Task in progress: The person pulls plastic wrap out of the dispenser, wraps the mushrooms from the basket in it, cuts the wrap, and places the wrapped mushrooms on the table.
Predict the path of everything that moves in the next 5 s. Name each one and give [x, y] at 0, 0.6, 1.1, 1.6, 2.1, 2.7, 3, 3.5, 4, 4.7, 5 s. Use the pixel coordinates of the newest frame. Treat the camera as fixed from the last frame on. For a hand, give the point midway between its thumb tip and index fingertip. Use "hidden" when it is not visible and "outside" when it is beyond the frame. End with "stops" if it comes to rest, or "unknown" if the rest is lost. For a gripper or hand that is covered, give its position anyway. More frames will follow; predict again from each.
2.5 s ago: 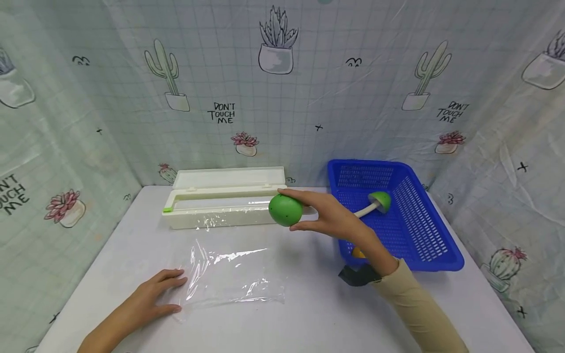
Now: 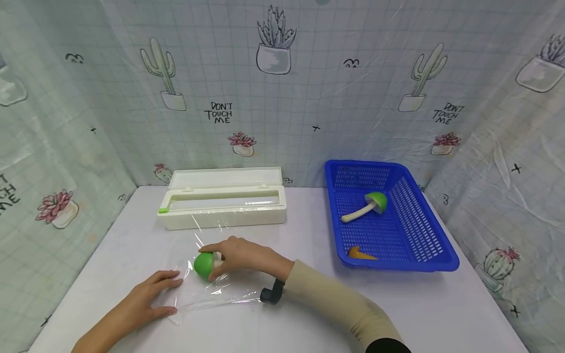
green-capped toy mushroom: [207, 265] [207, 262] [210, 262] [210, 261] [209, 262] [212, 243] stops
clear plastic wrap sheet: [228, 279] [228, 279] [228, 279] [229, 279] [228, 279] [230, 263] [231, 258] [229, 246] [228, 236] stops
left hand: [176, 297] [176, 289] [179, 288] [182, 297] [188, 285] [194, 251] [191, 242] [183, 230] [181, 221] [179, 226] [184, 233]
right hand: [201, 268] [205, 265] [206, 264] [206, 264] [207, 263] [251, 282] [262, 296] [265, 259] [266, 230] [261, 227] [258, 237]

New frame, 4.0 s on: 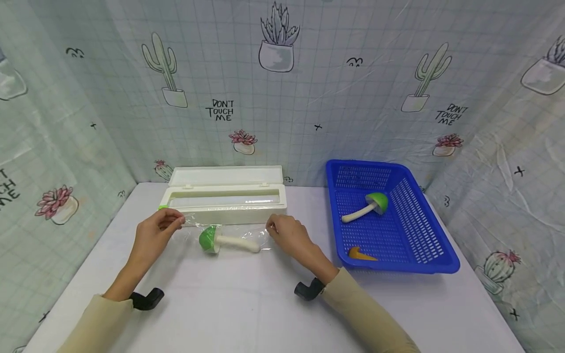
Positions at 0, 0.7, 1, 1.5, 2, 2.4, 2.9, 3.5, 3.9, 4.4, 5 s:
green-capped toy mushroom: [217, 240] [217, 240] [217, 240] [217, 240] [217, 240] [218, 238] [217, 235] [220, 231] [223, 225] [225, 225] [216, 216]
clear plastic wrap sheet: [228, 235] [226, 231] [227, 235] [227, 235] [226, 238] [229, 236] [228, 235] [229, 230] [230, 222] [228, 216] [225, 208]
left hand: [180, 219] [178, 224] [183, 231] [183, 231] [178, 231] [200, 229] [208, 238] [204, 225] [203, 217] [199, 211] [193, 214]
right hand: [266, 229] [261, 226] [257, 236] [258, 236] [266, 236] [254, 231] [251, 232] [250, 233] [246, 229] [246, 221] [243, 204]

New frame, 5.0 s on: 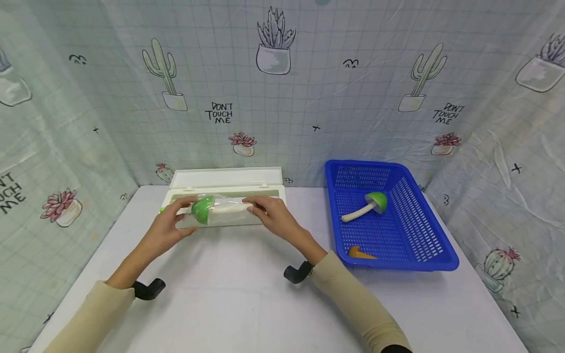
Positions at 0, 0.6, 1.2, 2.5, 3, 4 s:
green-capped toy mushroom: [212, 209] [214, 205] [213, 197] [214, 193] [213, 195] [209, 169]
clear plastic wrap sheet: [225, 209] [225, 204] [224, 197] [224, 193] [225, 196] [222, 171]
left hand: [194, 215] [200, 207] [199, 200] [197, 192] [194, 193] [192, 166]
right hand: [243, 205] [244, 197] [242, 192] [244, 190] [244, 192] [243, 171]

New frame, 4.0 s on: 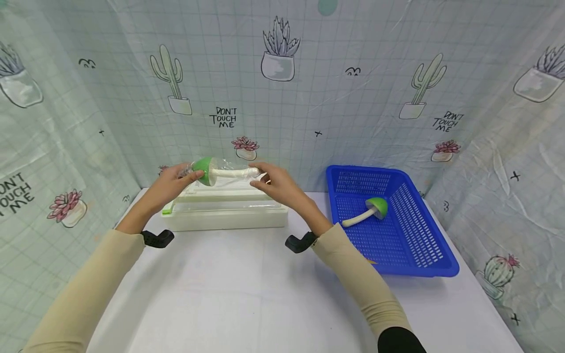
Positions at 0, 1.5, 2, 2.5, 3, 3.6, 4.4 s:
green-capped toy mushroom: [213, 172] [217, 250] [218, 249] stops
clear plastic wrap sheet: [226, 174] [228, 247] stops
left hand: [196, 169] [204, 248] [170, 213] [170, 208] stops
right hand: [247, 174] [249, 252] [248, 252] [248, 252] [251, 250] [225, 226] [168, 211]

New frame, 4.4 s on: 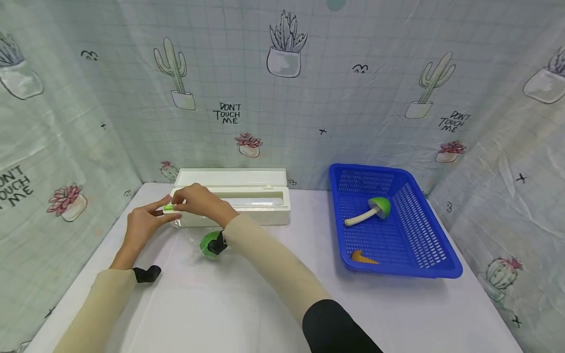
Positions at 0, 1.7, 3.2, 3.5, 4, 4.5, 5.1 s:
green cutter slider of the dispenser: [169, 207] [285, 206] stops
blue plastic basket: [393, 222] [393, 222] [395, 226] [376, 227] [383, 221] stops
left hand: [170, 205] [168, 206] [171, 206] [171, 206] [171, 205] [179, 216] [195, 224]

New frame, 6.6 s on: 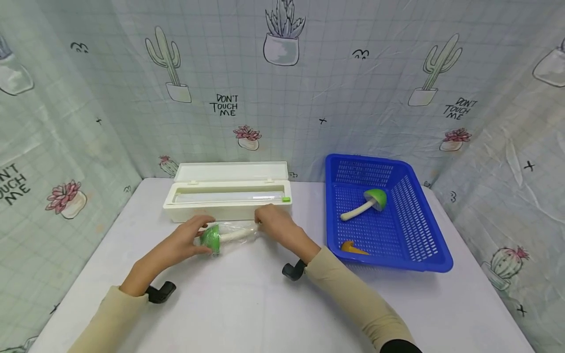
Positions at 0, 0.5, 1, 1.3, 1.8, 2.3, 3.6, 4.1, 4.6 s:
green-capped toy mushroom: [220, 238] [219, 239] [217, 239] [221, 235] [223, 233] [226, 233] [230, 231] [229, 230] [200, 227]
clear plastic wrap sheet: [230, 236] [232, 237] [230, 237] [232, 234] [231, 231] [233, 232] [237, 232] [236, 230] [213, 228]
left hand: [211, 237] [212, 238] [210, 238] [214, 235] [215, 227] [210, 234] [213, 229] [211, 226] [178, 227]
right hand: [255, 227] [259, 234] [255, 220] [249, 219] [253, 243] [252, 245] [253, 239] [254, 232] [247, 222]

